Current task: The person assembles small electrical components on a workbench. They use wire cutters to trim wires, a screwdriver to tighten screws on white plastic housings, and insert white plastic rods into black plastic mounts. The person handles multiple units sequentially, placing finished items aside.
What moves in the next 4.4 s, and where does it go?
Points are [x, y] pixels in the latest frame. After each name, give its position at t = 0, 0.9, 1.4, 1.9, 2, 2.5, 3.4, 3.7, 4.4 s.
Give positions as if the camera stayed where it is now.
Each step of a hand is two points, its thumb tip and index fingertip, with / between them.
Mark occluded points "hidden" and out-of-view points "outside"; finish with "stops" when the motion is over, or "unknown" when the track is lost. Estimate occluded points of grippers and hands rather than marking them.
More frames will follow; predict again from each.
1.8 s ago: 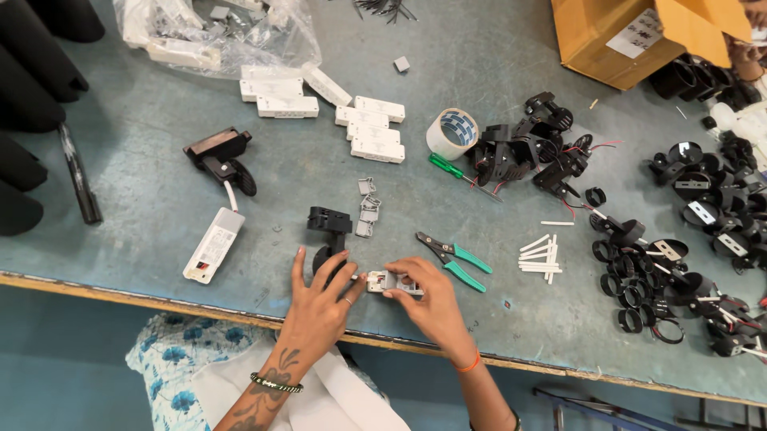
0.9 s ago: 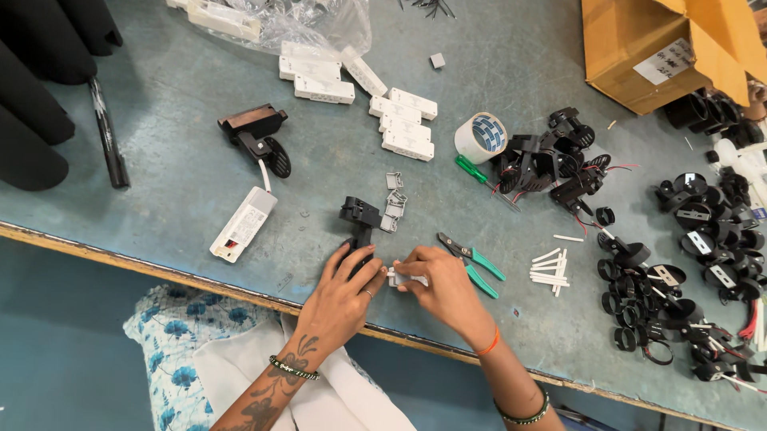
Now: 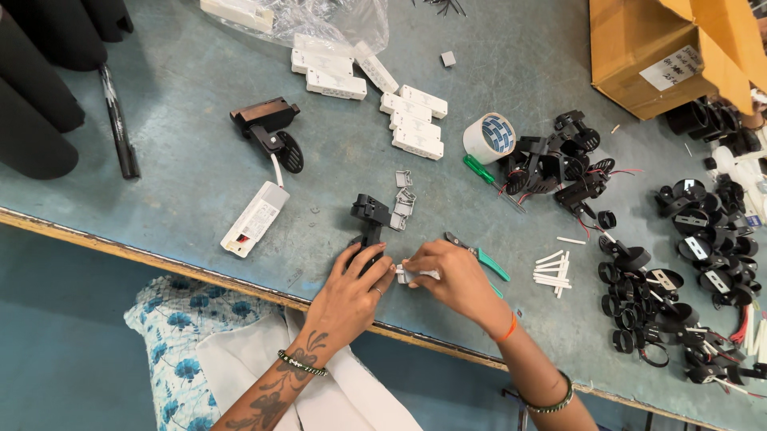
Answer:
white driver wired to black mount: [406, 274] [415, 288] [411, 283] [413, 288] [420, 290] [408, 300] [407, 307] [386, 304] [237, 176]
white driver wired to black mount: [256, 218] [256, 218] [256, 218] [256, 218] [256, 218] [256, 218] [256, 218] [256, 218] [139, 135]
left hand: [375, 289]/[389, 267] [383, 291]/[389, 271] [387, 295]/[389, 278] [393, 310]/[403, 272] [396, 314]/[406, 273] [423, 315]/[409, 278] [421, 313]/[418, 280] [370, 277]/[386, 266] [226, 110]/[210, 123]
right hand: [411, 285]/[405, 268] [409, 301]/[422, 288] [399, 281]/[404, 266] [401, 292]/[410, 271] [405, 295]/[415, 273] [417, 301]/[402, 285] [397, 307]/[399, 297] [379, 308]/[378, 283] [429, 264]/[436, 240]

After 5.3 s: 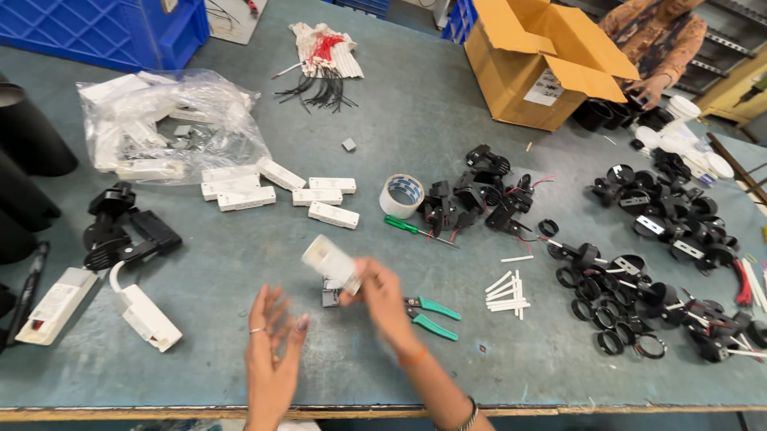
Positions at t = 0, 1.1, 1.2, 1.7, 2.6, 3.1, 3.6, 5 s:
white rectangular driver: [332, 263] [231, 301] stops
black plastic mount with wires: [441, 213] [417, 212] [360, 260] [290, 338] [297, 322] [306, 315] [298, 320] [306, 325]
thin white sleeve tube: hidden hidden hidden hidden hidden [502, 279] [414, 295] [389, 317]
left hand: [300, 324]/[267, 292] [358, 328]/[328, 276] [365, 335]/[331, 280] [328, 375]/[331, 330] [343, 346]/[355, 336] [353, 338]/[358, 329] [352, 335]/[351, 333] [355, 347]/[365, 336]
right hand: [354, 272]/[341, 273] [439, 208]/[435, 209] [391, 245]/[389, 246] [362, 327]/[358, 320] [410, 320]/[402, 318] [509, 291]/[507, 285] [418, 315]/[417, 300] [382, 333]/[377, 329]

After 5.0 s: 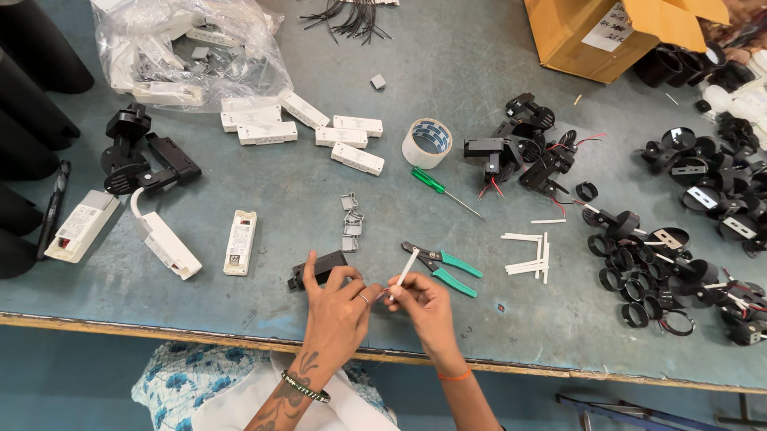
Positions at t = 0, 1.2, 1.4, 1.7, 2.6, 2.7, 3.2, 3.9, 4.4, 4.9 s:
black plastic mount with wires: [319, 273] [318, 273] [318, 271] [316, 270] [332, 284] [334, 285] [329, 281] stops
thin white sleeve tube: [404, 272] [417, 281] [410, 279] [392, 294] [388, 297] [386, 299] [378, 284] [359, 288] [361, 288] [358, 283]
left hand: [368, 299]/[379, 289] [369, 293]/[376, 290] [371, 297]/[375, 289] [358, 303]/[365, 267] [338, 301]/[330, 261] [339, 302]/[330, 263] [334, 296]/[321, 259] stops
right hand: [396, 287]/[391, 282] [401, 286]/[399, 283] [397, 287]/[396, 277] [376, 297]/[378, 290] [362, 292]/[369, 300] [359, 285]/[373, 300] [370, 285]/[371, 276] [370, 289]/[369, 289] [366, 288]/[366, 288] [361, 286]/[365, 281]

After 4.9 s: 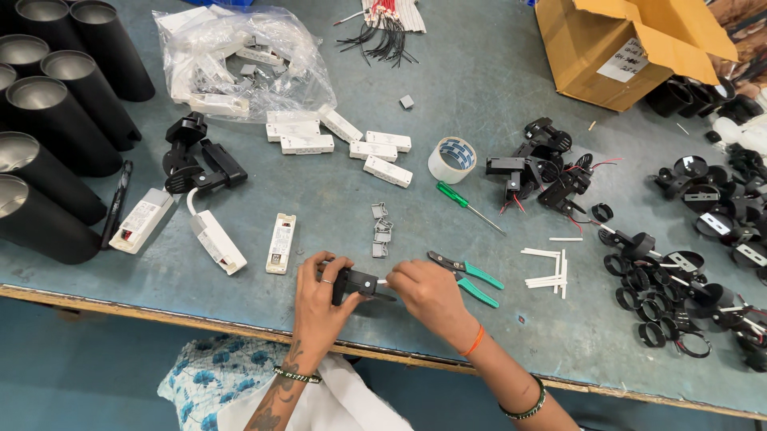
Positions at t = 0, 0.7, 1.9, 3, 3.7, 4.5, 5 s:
black plastic mount with wires: [355, 284] [352, 282] [349, 275] [324, 289] [323, 289] [319, 292] [321, 296]
green-handled wire cutters: [465, 274] [465, 274] [465, 274] [465, 274] [461, 273] [479, 267] [440, 272]
left hand: [361, 296]/[347, 261] [361, 294]/[343, 260] [361, 287]/[339, 253] [380, 279]/[380, 274] [370, 269]/[369, 267] [377, 272]/[371, 270] [408, 292]/[404, 276]
right hand: [387, 286]/[391, 281] [380, 285]/[382, 280] [405, 282]/[403, 272] [396, 274]/[398, 276] [451, 278]/[469, 273] [469, 274]/[455, 271] [434, 291]/[415, 286]

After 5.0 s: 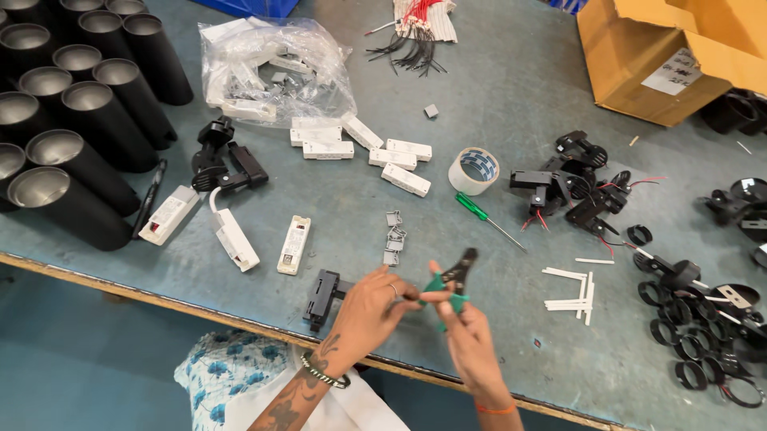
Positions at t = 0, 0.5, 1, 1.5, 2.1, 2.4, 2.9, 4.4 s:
black plastic mount with wires: [328, 299] [324, 298] [347, 294] [328, 294] [339, 305] [338, 305] [340, 305] [325, 307]
green-handled wire cutters: [452, 285] [461, 284] [514, 303] [446, 309] [407, 293] stops
left hand: [416, 303]/[413, 286] [398, 297]/[394, 298] [400, 293]/[396, 274] [388, 282]/[391, 280] [372, 285]/[379, 281] stops
right hand: [443, 304]/[424, 297] [473, 310]/[454, 297] [487, 307]/[460, 309] [437, 314]/[440, 286] [426, 323]/[404, 267] [427, 323]/[403, 266] [426, 319]/[405, 276] [420, 312]/[409, 282]

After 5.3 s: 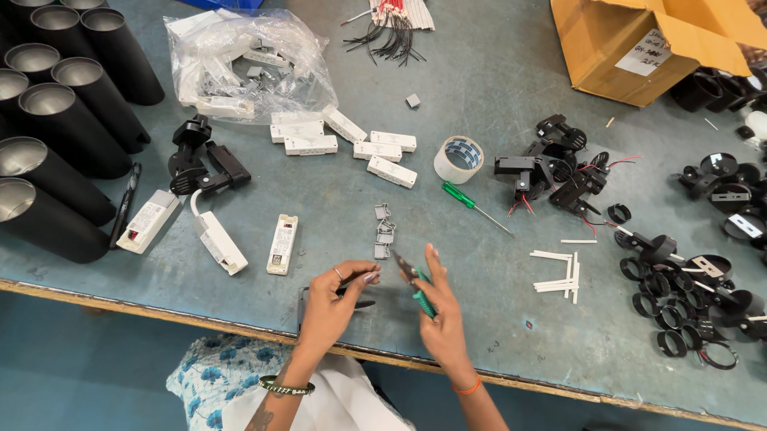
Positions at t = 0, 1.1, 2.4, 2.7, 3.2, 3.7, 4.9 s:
green-handled wire cutters: [415, 279] [420, 269] [411, 290] [412, 291] [429, 278] [415, 289] [404, 292]
left hand: [369, 277]/[375, 267] [378, 294]/[374, 292] [374, 293]/[383, 284] [374, 292]/[383, 283] [393, 302]/[388, 280] [381, 297]/[384, 278] [375, 296]/[384, 286]
right hand: [428, 307]/[408, 277] [417, 303]/[405, 299] [444, 317]/[403, 266] [445, 315]/[404, 266] [416, 294]/[405, 280] [405, 305]/[385, 289] [436, 315]/[404, 269]

